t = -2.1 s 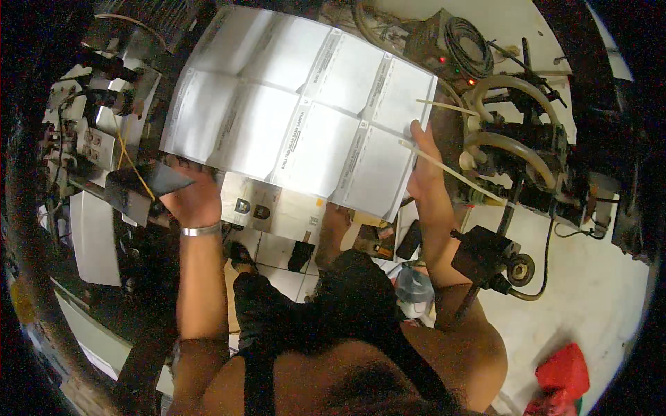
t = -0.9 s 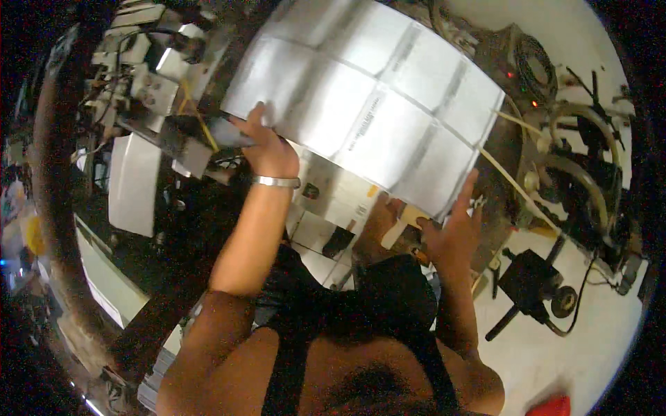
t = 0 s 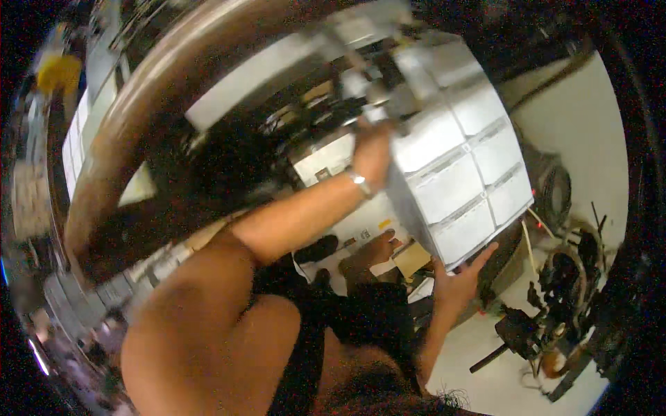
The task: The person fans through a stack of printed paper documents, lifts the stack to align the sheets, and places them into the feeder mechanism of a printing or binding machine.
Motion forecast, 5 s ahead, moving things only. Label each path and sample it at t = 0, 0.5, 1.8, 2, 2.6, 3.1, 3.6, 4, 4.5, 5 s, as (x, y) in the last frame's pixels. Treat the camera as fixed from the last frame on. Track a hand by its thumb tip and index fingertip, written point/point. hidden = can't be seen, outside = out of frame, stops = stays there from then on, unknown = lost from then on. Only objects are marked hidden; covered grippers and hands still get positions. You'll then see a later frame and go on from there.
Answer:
flat wooden paddle: (411, 260) (411, 260) (439, 263) (487, 271) (439, 302) (338, 191) hidden hidden hidden hidden
left hand: (391, 122)/(385, 117) (409, 123)/(365, 110) (376, 92)/(380, 87) (367, 91)/(361, 84) (363, 102)/(369, 102) (367, 92)/(376, 95) (359, 92)/(366, 102) (358, 94)/(365, 90) (358, 81)/(370, 77) (358, 82)/(368, 78)
right hand: (441, 258)/(497, 243) (447, 254)/(498, 247) (416, 253)/(434, 257) (467, 265)/(473, 258) (409, 309)/(426, 304) (341, 219)/(331, 200) (346, 187)/(347, 179) (325, 183)/(328, 175) (343, 209)/(343, 202) (370, 214)/(370, 205)

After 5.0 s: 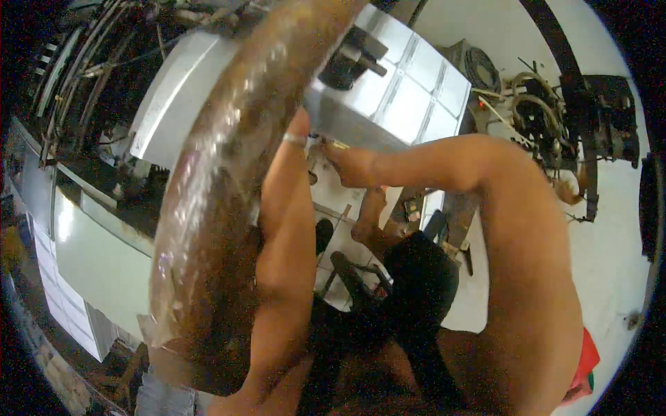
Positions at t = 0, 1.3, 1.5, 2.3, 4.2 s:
flat wooden paddle: hidden (341, 127) (318, 127) (403, 221) (438, 184)
left hand: (285, 67)/(290, 59) (286, 54)/(295, 46) (287, 46)/(300, 54) (291, 68)/(297, 62) (283, 93)/(278, 85)
right hand: (351, 172)/(346, 165) (348, 156)/(347, 153) (333, 151)/(327, 146) (410, 243)/(414, 231) (440, 188)/(436, 179)

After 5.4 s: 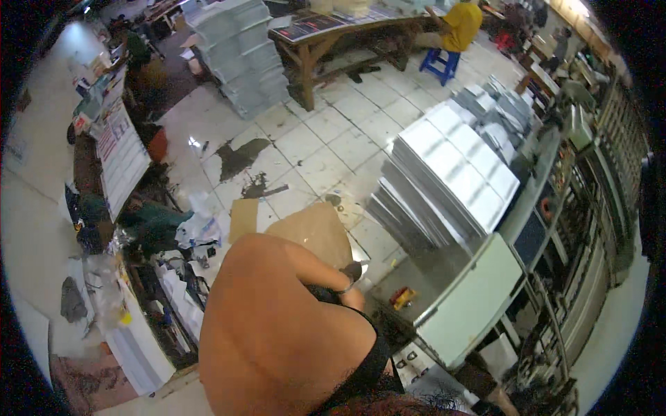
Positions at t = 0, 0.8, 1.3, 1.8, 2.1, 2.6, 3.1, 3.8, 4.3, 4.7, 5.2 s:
left hand: (350, 314)/(353, 312) (378, 126)/(376, 124) (385, 132)/(392, 130) (387, 143)/(394, 142) (390, 140)/(396, 140) (402, 131)/(402, 144) (412, 139)/(396, 153) (409, 136)/(397, 149) (410, 140)/(403, 144) (431, 144)/(418, 134) (432, 155)/(422, 131)
right hand: (480, 412)/outside (458, 301)/(476, 297) (453, 298)/(477, 291) stops

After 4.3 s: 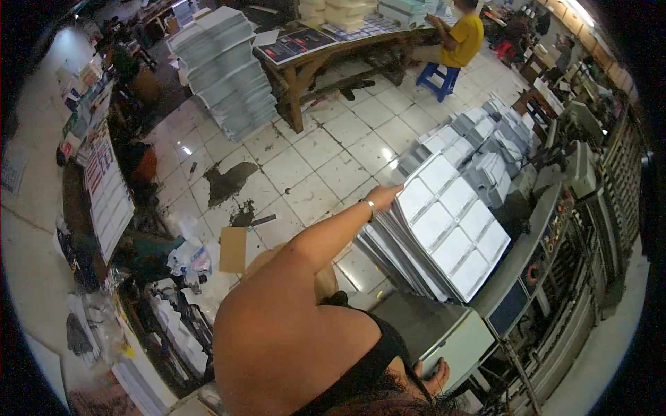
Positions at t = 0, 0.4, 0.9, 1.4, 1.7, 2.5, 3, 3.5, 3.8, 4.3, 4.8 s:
batch of printed paper sheets: (455, 223) (455, 223) (450, 231) (455, 228) (456, 225) (465, 243) (546, 217) (509, 332) (457, 368) (441, 364) (447, 366)
left hand: (399, 195)/(392, 197) (420, 210)/(407, 194) (420, 222)/(411, 191) (418, 224)/(412, 195) (403, 215)/(388, 186) (399, 245)/(409, 222) (389, 226)/(406, 184) (432, 282)/(443, 282) (439, 301)/(451, 296) (462, 314)/(450, 293) (480, 312)/(469, 309)
right hand: (421, 362)/(443, 360) (427, 360)/(446, 356) (435, 204)/(428, 180) (432, 202)/(420, 190) (438, 203)/(423, 191) (449, 209)/(441, 198) (613, 239)/(631, 206) unknown

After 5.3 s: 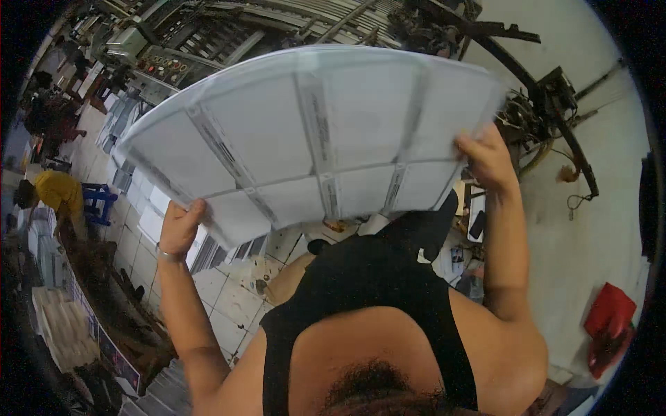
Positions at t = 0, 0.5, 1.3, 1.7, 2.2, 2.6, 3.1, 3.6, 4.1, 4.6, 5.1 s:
batch of printed paper sheets: (323, 172) (338, 142) (334, 136) (333, 130) (345, 133) (348, 135) (350, 135) (346, 141) (327, 139) (347, 141) (350, 148)
left hand: (203, 201)/(207, 193) (220, 169)/(213, 143) (205, 162)/(201, 137) (210, 157)/(218, 150) (228, 144)/(221, 131) (234, 152)/(226, 135) (238, 142)/(233, 130) (227, 144)/(221, 129) (218, 148)/(210, 130) (229, 138)/(222, 124) (231, 157)/(228, 142)
right hand: (457, 137)/(451, 120) (449, 154)/(453, 130) (452, 154)/(456, 125) (460, 144)/(457, 125) (448, 147)/(454, 126) (449, 159)/(458, 134) (446, 154)/(459, 128) (438, 157)/(446, 139) (489, 149)/(553, 126) (454, 156)/(459, 147) (451, 159)/(466, 139)

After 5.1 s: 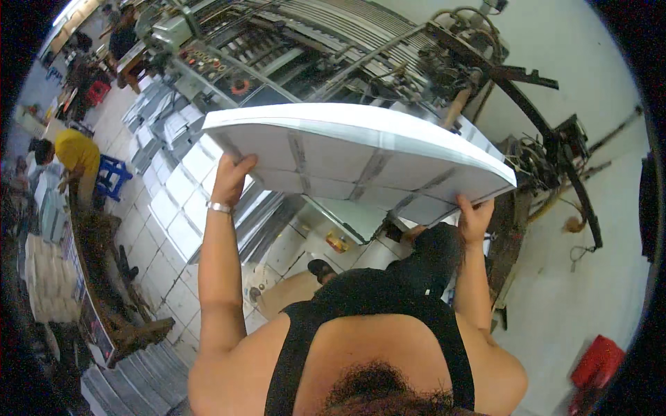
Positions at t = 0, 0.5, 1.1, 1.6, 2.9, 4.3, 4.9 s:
batch of printed paper sheets: (364, 172) (371, 166) (369, 166) (375, 173) (371, 171) (360, 177) (358, 206)
left hand: (254, 158)/(254, 145) (270, 152)/(264, 135) (242, 131)/(204, 91) (268, 152)/(264, 135) (252, 157)/(261, 159) (244, 129)/(255, 143) (306, 131)/(288, 155)
right hand: (458, 197)/(475, 180) (456, 200)/(468, 190) (460, 191)/(467, 182) (457, 198)/(473, 185) (451, 209)/(465, 191) (446, 209)/(453, 190) (417, 246)/(422, 234)

